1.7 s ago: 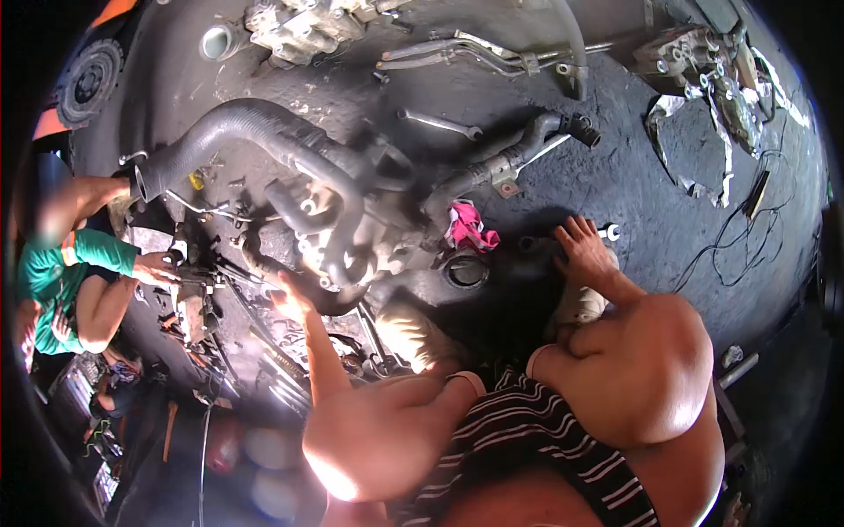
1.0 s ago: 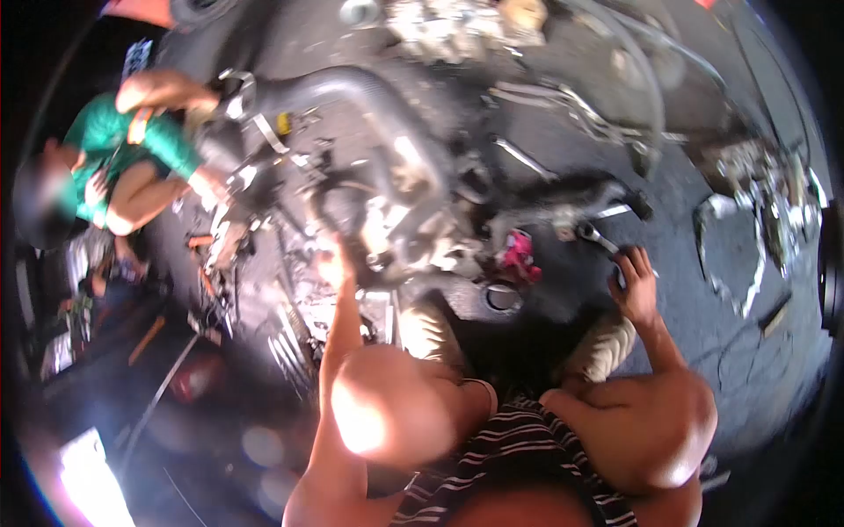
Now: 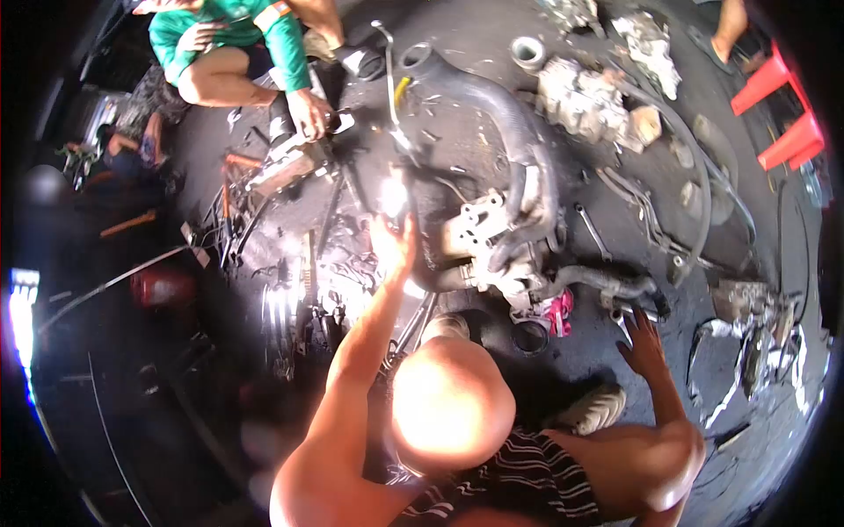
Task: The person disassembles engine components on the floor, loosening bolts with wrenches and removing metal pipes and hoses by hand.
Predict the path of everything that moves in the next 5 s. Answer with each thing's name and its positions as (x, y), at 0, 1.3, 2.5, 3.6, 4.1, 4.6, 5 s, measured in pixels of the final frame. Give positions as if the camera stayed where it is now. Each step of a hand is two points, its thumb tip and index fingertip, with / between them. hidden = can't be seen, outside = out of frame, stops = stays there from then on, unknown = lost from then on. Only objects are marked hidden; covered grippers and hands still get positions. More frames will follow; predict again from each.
long steel combination wrench: hidden (310, 204) (601, 245) (627, 239) (635, 237) stops
left hand: (414, 212)/(384, 206) (299, 217)/(290, 206) (512, 242)/(520, 194) (536, 250)/(542, 218) (534, 250)/(535, 216) (535, 250)/(535, 216) (520, 244)/(526, 215)
right hand: (620, 342)/(630, 309) (528, 142)/(530, 118) (600, 252)/(606, 243) (628, 241)/(630, 227) (606, 260)/(612, 249) (585, 296)/(597, 276) (582, 286)/(586, 255)

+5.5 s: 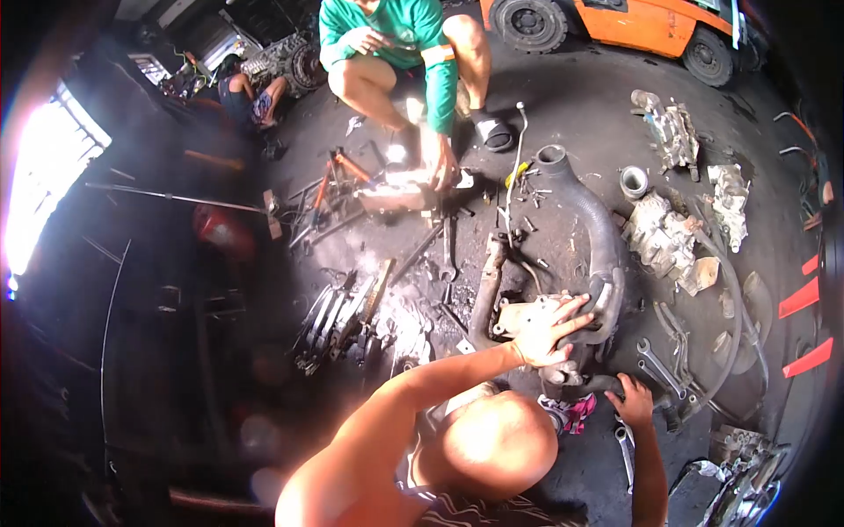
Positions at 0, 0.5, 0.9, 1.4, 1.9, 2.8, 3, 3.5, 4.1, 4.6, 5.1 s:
small metal wrench: hidden hidden hidden (484, 192) (517, 193) (520, 197) (521, 197) (522, 196) (498, 191) (443, 255) (426, 264)
left hand: (566, 342)/(587, 310) (410, 158)/(389, 143) (415, 141)/(403, 146) (497, 190)/(475, 198) (530, 192)/(505, 188) (536, 197)/(514, 193) (536, 198)/(515, 194) (538, 198)/(518, 195) (521, 193)/(511, 183) (462, 262)/(462, 253) (441, 262)/(431, 258)

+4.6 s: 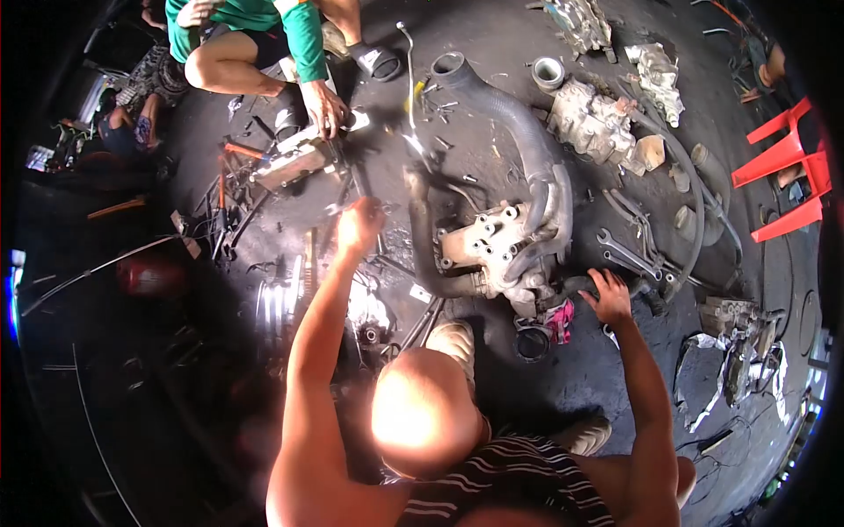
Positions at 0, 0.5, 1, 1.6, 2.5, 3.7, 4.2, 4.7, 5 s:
large silver combination wrench: (615, 341) (615, 341) (615, 341) (615, 341) (615, 341) (619, 351) (642, 318) (640, 310) (666, 313)
small metal wrench: (359, 208) (347, 222) (361, 207) hidden hidden hidden hidden hidden hidden
left hand: (382, 208)/(379, 199) (360, 214)/(350, 214) (382, 204)/(378, 206) (563, 303)/(585, 280) (547, 296)/(552, 287) (554, 302)/(568, 290) stops
right hand: (582, 290)/(591, 265) (581, 290)/(591, 265) (585, 297)/(593, 266) (580, 341)/(581, 332) (549, 348)/(556, 329) (630, 353)/(633, 343) (636, 323)/(639, 309) (660, 333)/(649, 315) (683, 332)/(683, 300)

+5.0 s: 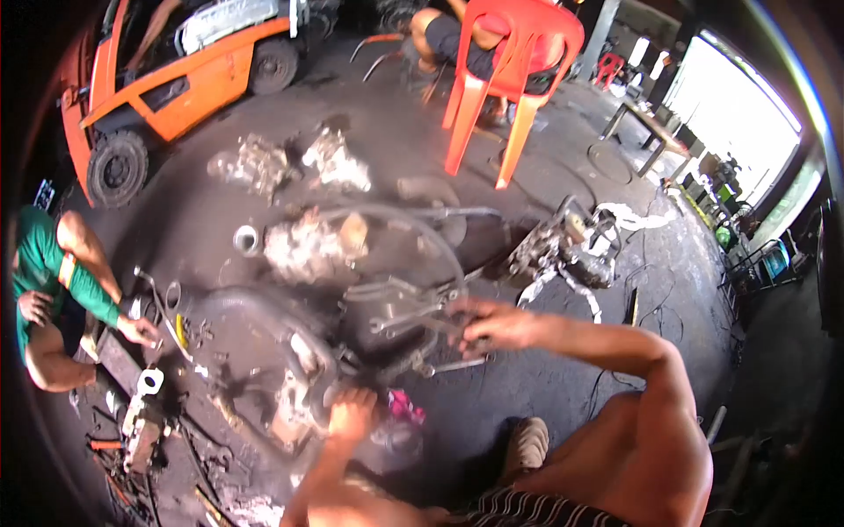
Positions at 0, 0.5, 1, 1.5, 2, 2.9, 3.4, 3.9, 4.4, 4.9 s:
large silver combination wrench: (455, 329) (475, 334) (545, 248) (545, 96) (701, 57) (397, 345) (404, 352) (418, 409) (427, 376) (366, 329)
left hand: (375, 410)/(373, 392) (375, 407)/(373, 391) (375, 407)/(373, 393) (377, 408)/(375, 394) (378, 411)/(375, 393) (356, 416)/(372, 389) (361, 402)/(365, 392) (367, 402)/(368, 391) (375, 398)/(363, 387) (377, 402)/(367, 391)
right hand: (466, 334)/(447, 314) (487, 340)/(483, 336) (523, 263)/(521, 266) (544, 133)/(531, 156) (714, 60)/(682, 44) (417, 338)/(425, 360) (423, 364)/(427, 364) (436, 391)/(437, 383) (426, 382)/(426, 372) (395, 338)/(398, 330)

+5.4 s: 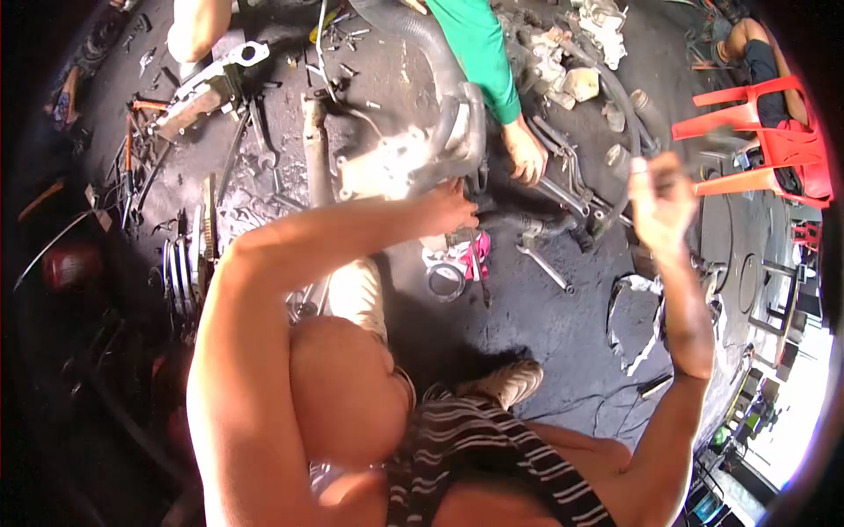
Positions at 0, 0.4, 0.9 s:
large silver combination wrench: (692, 155) (539, 235) (632, 170)
right hand: (634, 166)/(639, 191) (566, 228)/(574, 227) (607, 209)/(612, 213)

